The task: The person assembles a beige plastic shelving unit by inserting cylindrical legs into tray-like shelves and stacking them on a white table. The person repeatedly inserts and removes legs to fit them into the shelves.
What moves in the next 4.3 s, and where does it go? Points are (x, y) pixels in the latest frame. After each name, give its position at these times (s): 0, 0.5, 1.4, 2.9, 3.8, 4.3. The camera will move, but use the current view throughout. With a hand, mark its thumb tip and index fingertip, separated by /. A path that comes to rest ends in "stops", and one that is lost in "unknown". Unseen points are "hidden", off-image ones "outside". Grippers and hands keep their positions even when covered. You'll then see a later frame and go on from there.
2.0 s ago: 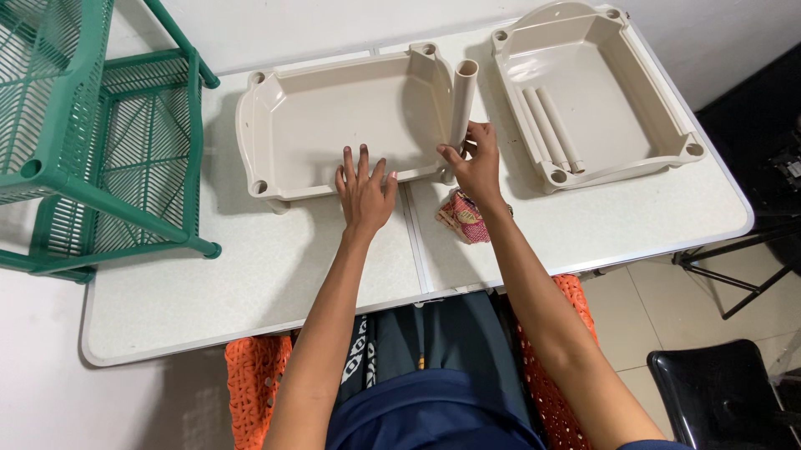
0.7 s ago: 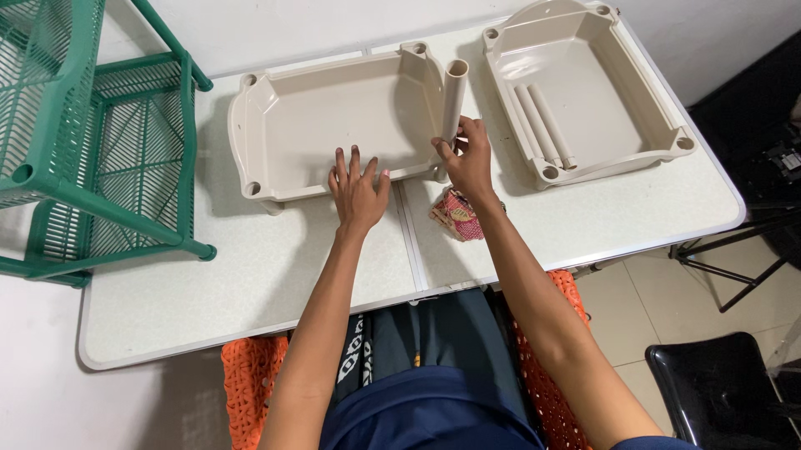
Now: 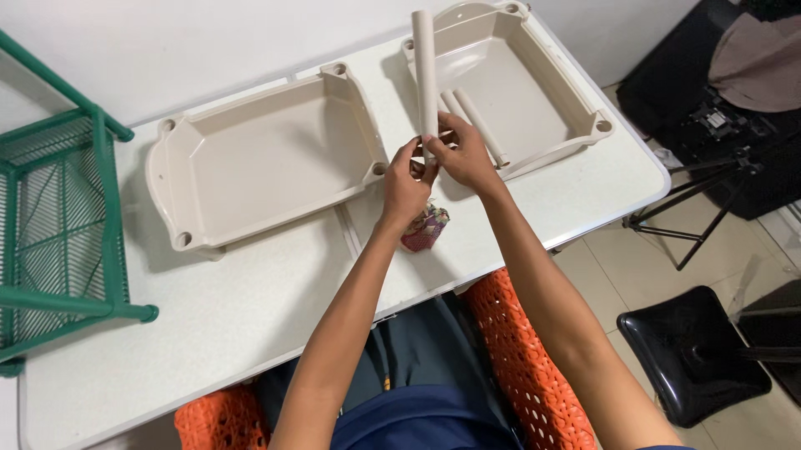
beige plastic shelf tray: (265, 160) (265, 160) (265, 160) (276, 153) (260, 136) (255, 145)
long beige tube: (427, 80) (489, 85) (488, 116) (478, 126) stops
short beige tube leg: (213, 254) (213, 254) (213, 254) (222, 252) (160, 210) (125, 185)
short beige tube leg: (381, 188) (381, 188) (381, 188) (381, 188) (374, 93) (354, 53)
left hand: (435, 160)/(425, 137) (483, 156)/(486, 141) (479, 154)/(479, 142) (234, 260)/(205, 246) (173, 213)/(152, 200) (173, 218)/(128, 190)
right hand: (429, 139)/(431, 118) (506, 136)/(509, 129) (494, 153)/(503, 149) (263, 233)/(256, 216) (218, 156)/(212, 150) (177, 111)/(176, 105)

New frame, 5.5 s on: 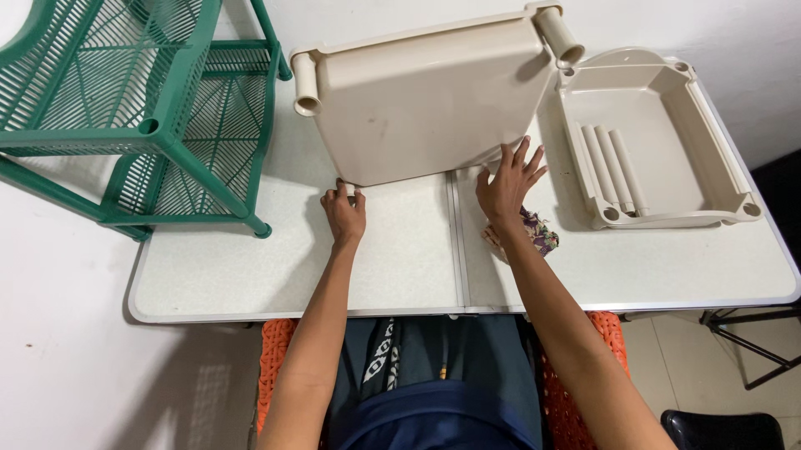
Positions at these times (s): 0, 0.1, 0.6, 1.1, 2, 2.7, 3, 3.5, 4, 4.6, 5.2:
beige plastic shelf tray: (429, 100) (425, 99) (411, 108) (421, 122) (427, 126) stops
short beige tube leg: hidden hidden (504, 163) (510, 166) (522, 171) stops
left hand: (360, 194)/(340, 182) (359, 195)/(340, 182) (344, 185)/(333, 188) (354, 186)/(342, 186) (354, 200)/(357, 181) (349, 204)/(360, 186) (354, 202)/(359, 183) (354, 202)/(362, 184) (358, 193)/(349, 188) (361, 197)/(350, 191) (355, 186)/(346, 191)
right hand: (487, 171)/(503, 143) (492, 177)/(506, 152) (502, 164)/(502, 159) (483, 160)/(488, 147) (386, 191)/(408, 147) (384, 193)/(406, 148) stops

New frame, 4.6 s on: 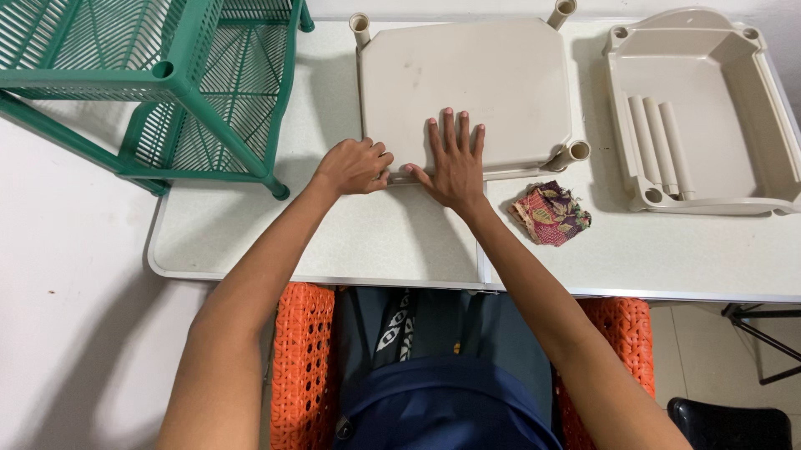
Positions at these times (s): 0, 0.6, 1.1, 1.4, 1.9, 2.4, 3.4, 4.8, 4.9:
left hand: (382, 172)/(371, 164) (377, 160)/(367, 164) (374, 156)/(363, 163) (372, 156)/(360, 170) (369, 154)/(362, 160) (373, 161)/(360, 164) (367, 155)/(357, 157) (370, 164)/(361, 160) (370, 165)/(361, 157)

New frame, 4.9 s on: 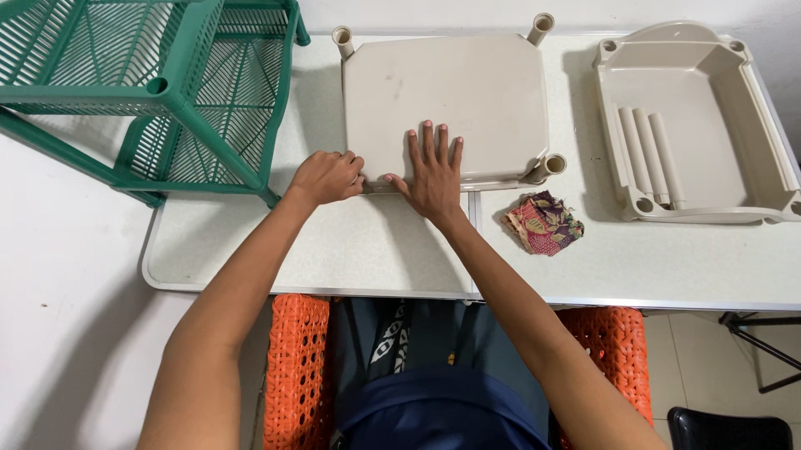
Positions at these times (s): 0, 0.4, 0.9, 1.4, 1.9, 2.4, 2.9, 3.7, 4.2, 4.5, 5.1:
short beige tube leg: (352, 177) (350, 177) (352, 184) (350, 176) (351, 179) (348, 176) (351, 181) (349, 175) (352, 180) (331, 170) (382, 157)
left hand: (359, 177)/(350, 169) (356, 170)/(345, 171) (353, 188)/(357, 179) (358, 183)/(342, 175) (356, 182)/(342, 172) (356, 179)/(334, 173) (349, 188)/(349, 173) (358, 177)/(338, 163) (356, 185)/(347, 171) (335, 156)/(313, 166) (379, 163)/(366, 155)

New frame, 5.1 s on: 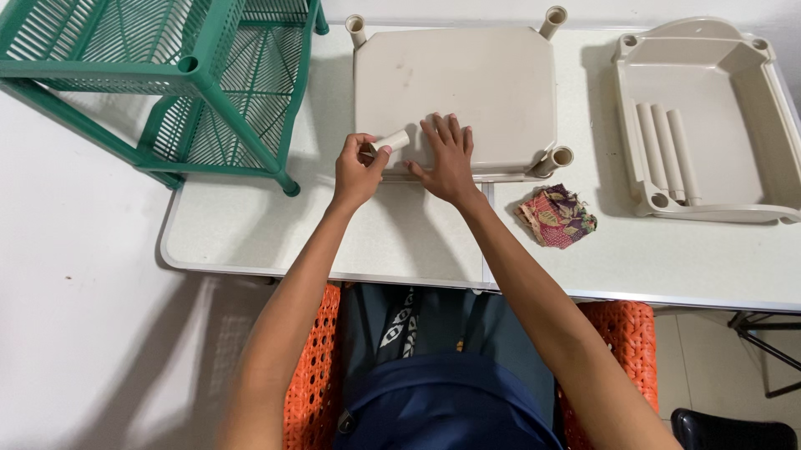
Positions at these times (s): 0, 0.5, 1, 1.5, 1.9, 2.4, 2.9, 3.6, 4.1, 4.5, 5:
short beige tube leg: (392, 143) (438, 135) (554, 164) (632, 219) (629, 233) (633, 235) stops
short beige tube leg: (553, 160) (553, 160) (553, 160) (553, 160) (553, 160) (553, 160) (564, 141) (552, 157) stops
left hand: (388, 149)/(376, 141) (439, 138)/(429, 129) (548, 177)/(545, 169) (632, 229)/(629, 214) (624, 242)/(620, 224) (593, 208)/(601, 191) (499, 153)/(498, 135) (504, 138)/(507, 109) (508, 143)/(511, 112) stops
right hand: (407, 165)/(425, 121) (447, 150)/(451, 118) (562, 172)/(573, 144) (635, 226)/(651, 208) (636, 238)/(649, 221) (648, 207)/(669, 188) (549, 155)/(581, 133) (552, 132)/(565, 149) (544, 152)/(556, 152) (544, 142)/(558, 155) (545, 153)/(554, 157)

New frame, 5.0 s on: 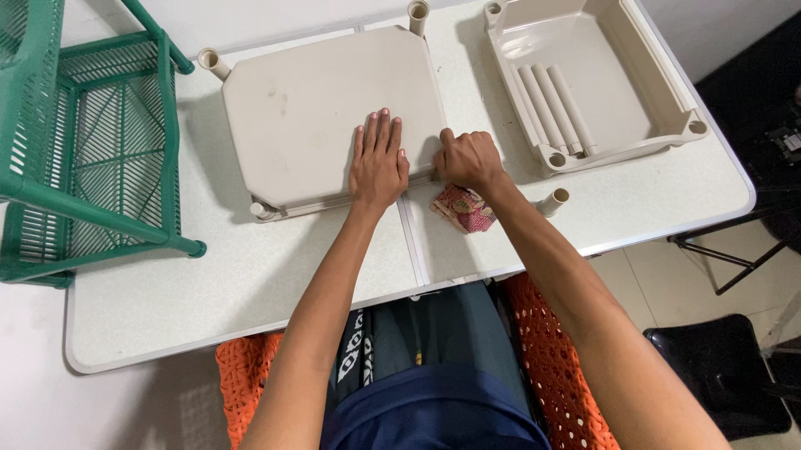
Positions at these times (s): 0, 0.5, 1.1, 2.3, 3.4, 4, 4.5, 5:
right hand: (443, 148)/(453, 149) (435, 137)/(452, 150) (425, 149)/(450, 153) (434, 154)/(447, 151) (434, 160)/(448, 154) (435, 134)/(435, 146) (425, 136)/(434, 134) (435, 151)/(449, 154)

